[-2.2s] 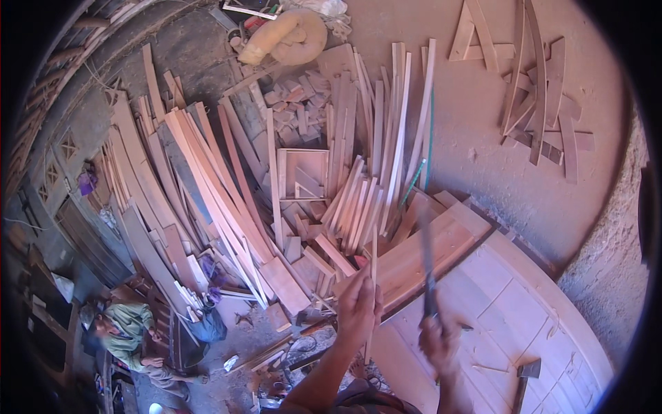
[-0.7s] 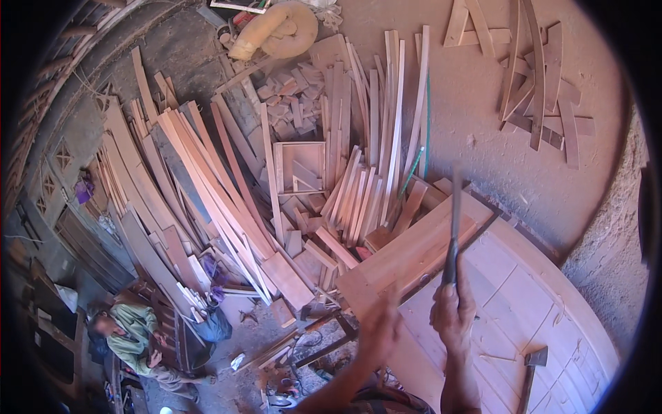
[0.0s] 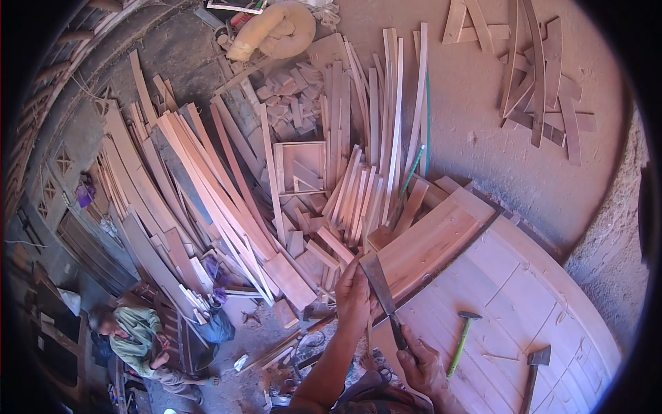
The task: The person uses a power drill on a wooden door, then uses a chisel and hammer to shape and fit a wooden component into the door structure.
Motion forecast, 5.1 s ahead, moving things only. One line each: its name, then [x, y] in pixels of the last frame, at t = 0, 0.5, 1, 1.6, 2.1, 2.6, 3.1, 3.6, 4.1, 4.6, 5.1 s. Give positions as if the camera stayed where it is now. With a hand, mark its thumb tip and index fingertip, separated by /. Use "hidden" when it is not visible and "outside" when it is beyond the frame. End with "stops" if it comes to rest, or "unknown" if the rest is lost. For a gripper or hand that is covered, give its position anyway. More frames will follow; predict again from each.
wood-handled chisel: [393, 319] [411, 298] [402, 304] [386, 315] [389, 313] [416, 275] [384, 307] [385, 307] [402, 285] [397, 295] [382, 312]
thin wooden stick: [368, 305] [370, 298] [380, 313] [365, 310] [365, 298] [404, 309] [359, 305] [359, 299] [359, 294] [358, 300] [358, 307]
left hand: [359, 269]/[363, 251] [365, 280]/[368, 262] [378, 293]/[379, 274] [358, 276]/[363, 257] [358, 267]/[362, 250] [361, 289]/[367, 274] [358, 273]/[360, 255] [349, 267]/[354, 251] [354, 281]/[361, 266] [365, 288]/[373, 272] [351, 272]/[354, 257]
right hand: [403, 356]/[407, 329] [414, 335]/[422, 308] [406, 335]/[412, 309] [393, 351]/[400, 323] [400, 347]/[403, 321] [415, 306]/[422, 279] [394, 342]/[399, 315] [396, 344]/[400, 315] [407, 323]/[412, 297] [404, 323]/[410, 297] [394, 343]/[396, 318]

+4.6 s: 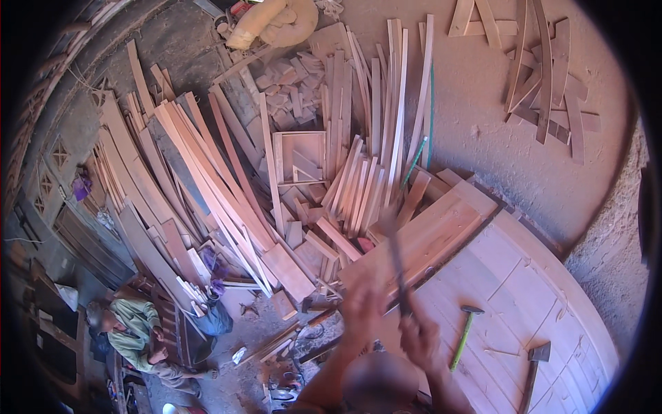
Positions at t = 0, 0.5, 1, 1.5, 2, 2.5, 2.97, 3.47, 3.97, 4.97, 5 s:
wood-handled chisel: [401, 290] [385, 307] [459, 279] [490, 320] [475, 307] [474, 300] stops
green-handled hammer: [463, 336] [463, 336] [463, 336] [463, 336] [463, 336] [440, 312] [434, 311] [404, 330] [385, 303] [311, 195] [311, 195]
thin wooden stick: [362, 295] [361, 302] [362, 304] [354, 271] [345, 271] [355, 270] [365, 264] hidden hidden [368, 255] [368, 255]
left hand: [369, 282]/[377, 265] [354, 266]/[357, 250] [358, 278]/[365, 266] [359, 272]/[360, 276] [360, 275]/[358, 275] [364, 280]/[365, 277] [377, 267]/[375, 266] [389, 243]/[389, 239] [393, 243]/[390, 235] [372, 249]/[375, 262] [372, 249]/[375, 263]
right hand: [409, 317]/[414, 291] [398, 339]/[400, 313] [451, 303]/[469, 288] [491, 339]/[504, 330] [478, 338]/[488, 323] [459, 349]/[471, 334] [459, 340]/[464, 334] [446, 330]/[446, 332] [439, 324]/[439, 328] [390, 262]/[388, 243] [390, 262]/[387, 243]

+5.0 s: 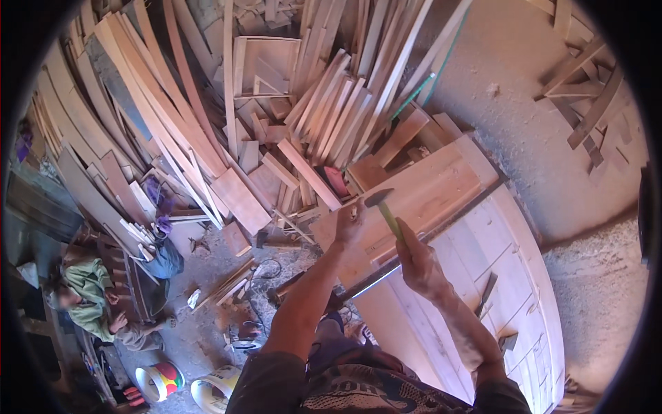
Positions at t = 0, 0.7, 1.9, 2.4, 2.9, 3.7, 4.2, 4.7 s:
wood-handled chisel: [482, 303] [482, 303] [482, 303] [482, 303] [482, 303] [482, 303] [445, 315] [405, 265]
green-handled hammer: [394, 226] [379, 229] [379, 209] [382, 227] [381, 211] [473, 319] [455, 324] [457, 313]
thin wooden stick: [357, 209] [361, 218] [352, 218] [357, 219] [352, 220] stops
left hand: [362, 202]/[362, 217] [368, 211]/[369, 217] [359, 210]/[360, 219] [364, 206]/[366, 212] [359, 210]/[358, 221] [343, 261]/[338, 248] [426, 313]/[440, 305] [405, 274]/[409, 264]
right hand: [403, 245]/[403, 219] [398, 250]/[390, 223] [395, 241]/[391, 205] [396, 256]/[389, 223] [396, 246]/[392, 208] [467, 319]/[469, 318] [439, 326]/[444, 322] [448, 307]/[445, 305]

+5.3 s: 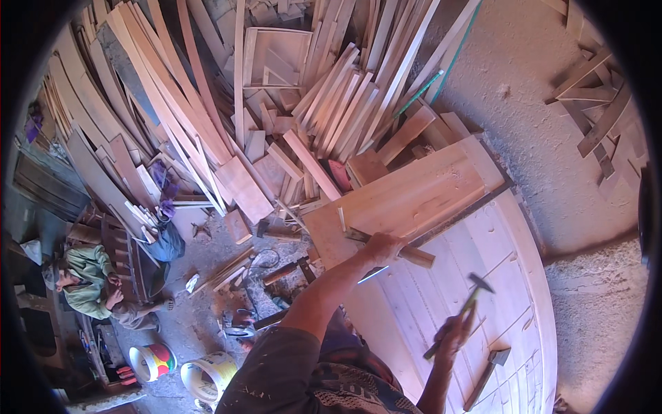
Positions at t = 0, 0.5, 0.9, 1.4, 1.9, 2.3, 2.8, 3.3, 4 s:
wood-handled chisel: [389, 246] [389, 259] [291, 243] [302, 248] [293, 256] [298, 217] [298, 198] [341, 213] [288, 217]
green-handled hammer: [460, 314] [455, 305] [431, 289] [342, 231] [233, 257] [251, 194] [289, 137] [428, 263] [368, 248]
left hand: [397, 259]/[407, 242] [397, 266]/[398, 255] [293, 231]/[282, 234] [314, 240]/[306, 240] [313, 245]/[301, 239] [310, 212]/[310, 211] [316, 192]/[313, 191] [357, 218]/[353, 207] [307, 223]/[302, 215]
right hand: [463, 313]/[473, 303] [455, 302]/[467, 289] [430, 290]/[439, 270] [353, 244]/[344, 214] [264, 254]/[233, 251] [267, 194]/[244, 192] [299, 144]/[290, 133] [424, 262]/[430, 249] [376, 263]/[371, 243]

